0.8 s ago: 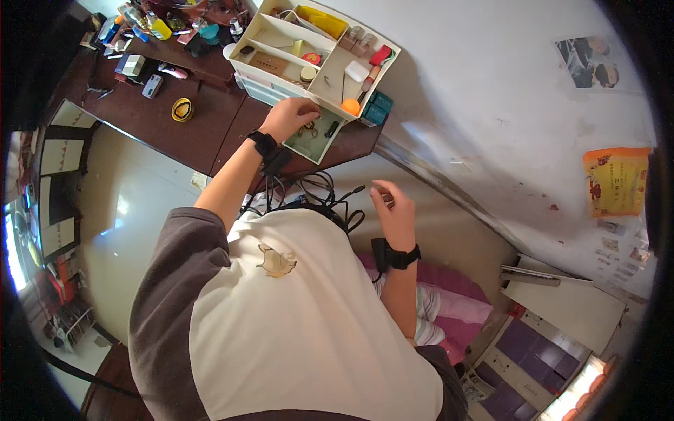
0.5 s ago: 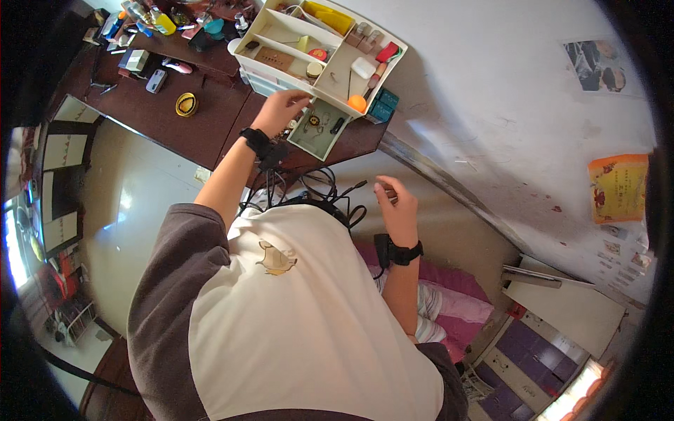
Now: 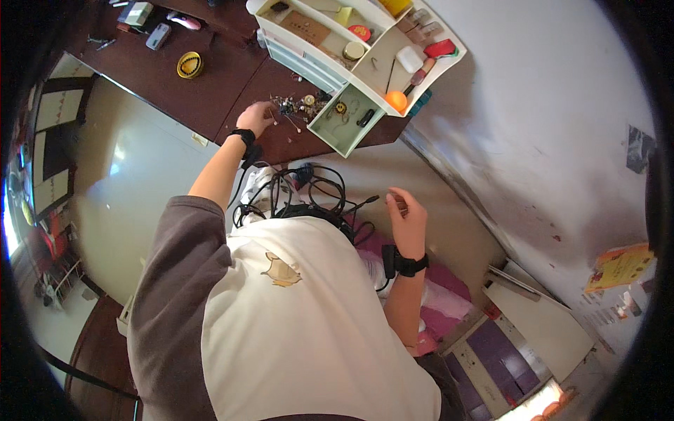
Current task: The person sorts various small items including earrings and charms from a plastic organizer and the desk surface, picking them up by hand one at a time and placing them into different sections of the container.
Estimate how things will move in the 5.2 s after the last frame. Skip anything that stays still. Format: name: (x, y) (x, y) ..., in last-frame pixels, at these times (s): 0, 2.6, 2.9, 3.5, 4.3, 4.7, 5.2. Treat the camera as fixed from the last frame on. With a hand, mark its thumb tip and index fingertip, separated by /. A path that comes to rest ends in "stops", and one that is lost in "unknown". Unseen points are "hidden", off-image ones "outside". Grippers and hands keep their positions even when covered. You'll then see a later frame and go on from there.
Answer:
right hand: (391, 199)/(392, 192) (405, 238)/(409, 227) (400, 235)/(404, 224) (395, 232)/(398, 222) (348, 205)/(352, 198) (296, 146)/(301, 137) (296, 143)/(301, 143)

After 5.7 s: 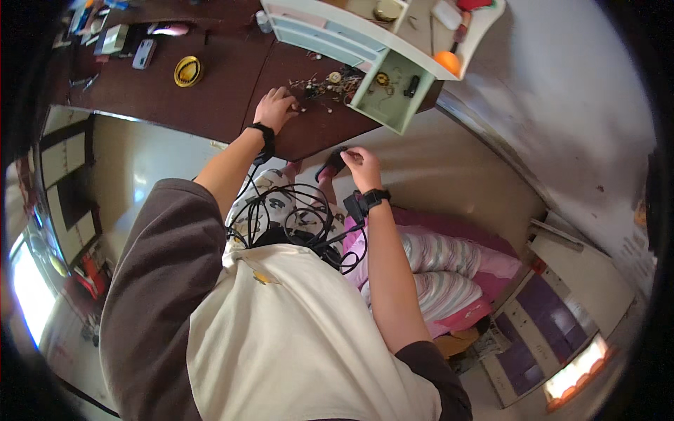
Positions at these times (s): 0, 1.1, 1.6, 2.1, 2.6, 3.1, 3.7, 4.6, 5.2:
round gold earring: hidden hidden (329, 70) (443, 130) (445, 263) (396, 162) (337, 73) (313, 71) hidden
small stud earring: hidden hidden hidden (446, 178) (465, 201) (481, 223) (412, 102) hidden hidden
left hand: (294, 113)/(296, 101) (309, 106)/(307, 101) (314, 73)/(331, 77) (424, 112)/(455, 145) (414, 262)/(475, 255) (378, 173)/(407, 157) (329, 74)/(340, 82) (302, 74)/(313, 71) (305, 96)/(315, 98)
right hand: (342, 154)/(346, 153) (420, 177)/(420, 177) (445, 168)/(445, 159) (464, 190)/(460, 161) (442, 232)/(443, 198) (495, 226)/(481, 205) (419, 106)/(418, 100) outside outside

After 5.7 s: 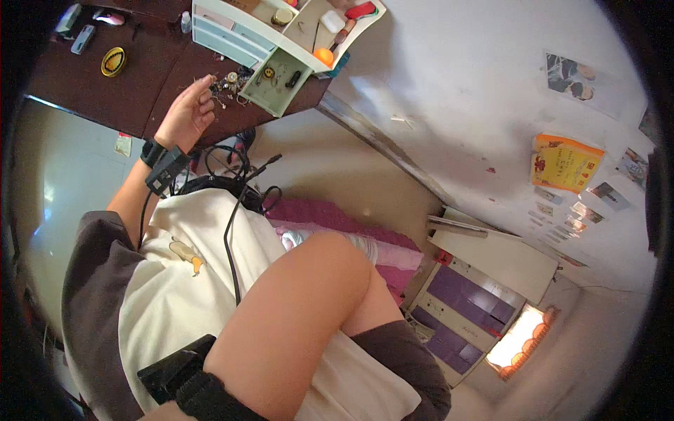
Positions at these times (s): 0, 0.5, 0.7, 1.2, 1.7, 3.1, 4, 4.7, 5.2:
round gold earring: hidden hidden hidden (270, 128) (347, 193) (400, 230) hidden hidden hidden
left hand: (207, 78)/(215, 79) (211, 76)/(221, 78) (220, 77)/(233, 78) (254, 112)/(272, 137) (305, 190)/(310, 210) (373, 235)/(378, 226) (298, 144)/(293, 146) (277, 59)/(269, 52) (274, 42)/(278, 45)

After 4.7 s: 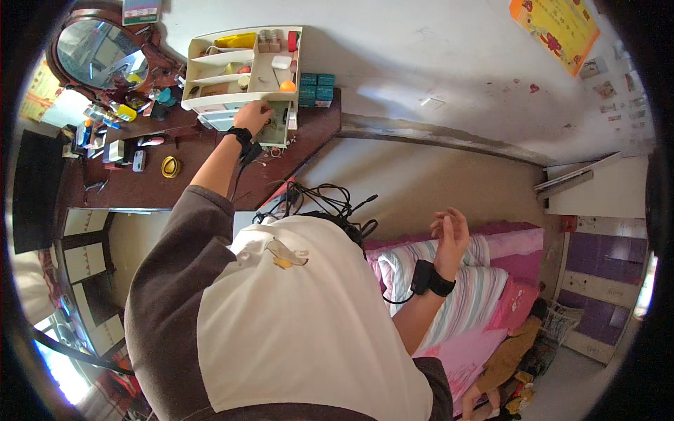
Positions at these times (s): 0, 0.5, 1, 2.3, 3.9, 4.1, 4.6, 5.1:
gold dangling jewelry piece: hidden hidden hidden hidden (266, 165) (248, 181) (212, 171) (222, 181)
left hand: (272, 111)/(266, 110) (254, 102)/(262, 102) (231, 158)/(235, 156) (269, 173)/(268, 169) (254, 176)/(253, 158) (234, 188)/(240, 165) (198, 185)/(209, 156) (209, 192)/(210, 164)
right hand: (447, 217)/(447, 208) (440, 215)/(439, 207) (420, 193)/(418, 188) (363, 195)/(364, 192) (329, 181)/(320, 167) (273, 239)/(254, 224) (251, 221)/(238, 194) (279, 213)/(270, 197)

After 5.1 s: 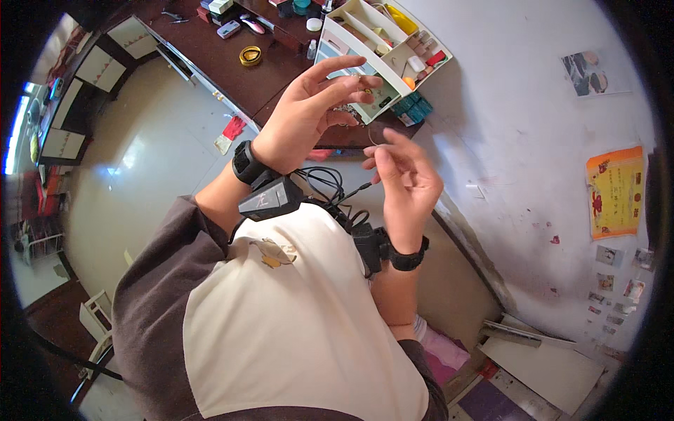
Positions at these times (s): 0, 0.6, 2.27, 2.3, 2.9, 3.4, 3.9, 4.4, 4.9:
gold dangling jewelry piece: (363, 84) (389, 87) hidden hidden hidden hidden hidden hidden hidden
left hand: (351, 79)/(365, 65) (346, 117)/(371, 129) (299, 90)/(315, 85) (293, 93)/(307, 88) (268, 109)/(275, 108) (272, 95)/(277, 94) (268, 93)/(276, 92) (283, 99)/(291, 100) (289, 101)/(299, 102)
right hand: (379, 150)/(380, 133) (389, 95)/(380, 72) (359, 139)/(353, 132) (357, 139)/(351, 134) (329, 135)/(335, 130) (331, 132)/(335, 135) (330, 133)/(335, 136) (331, 131)/(336, 133) (323, 123)/(323, 126)

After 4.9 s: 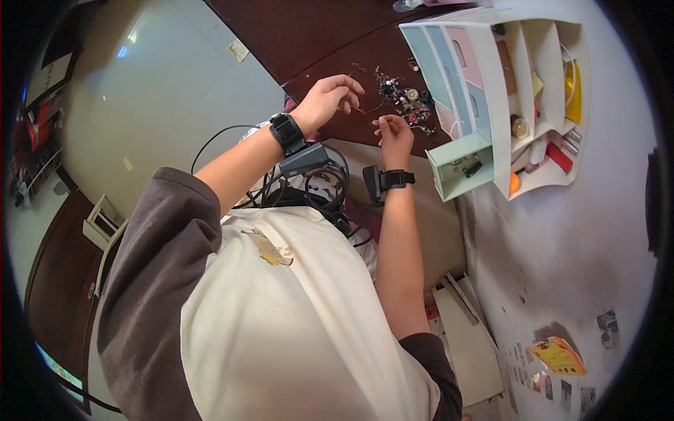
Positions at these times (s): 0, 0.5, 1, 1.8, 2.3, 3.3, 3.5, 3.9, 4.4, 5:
thin chain necklace: (369, 111) hidden hidden hidden (464, 268) (486, 336) (480, 352) (479, 387) (514, 375) (519, 337)
left hand: (347, 87)/(362, 93) (354, 111)/(357, 97) (357, 108)/(354, 100) (404, 130)/(403, 125) (469, 288)/(469, 275) (482, 330)/(497, 309) (459, 335)/(472, 317) (441, 354)/(436, 339) (424, 297)/(423, 274) (449, 265)/(439, 275)
right hand: (384, 118)/(383, 118) (393, 148)/(390, 144) (411, 174)/(407, 170) (423, 195)/(419, 187) (444, 264)/(463, 240) (470, 349)/(471, 343) (487, 379)/(490, 372) outside/(522, 419) outside/(550, 416) (538, 366)/(546, 356)

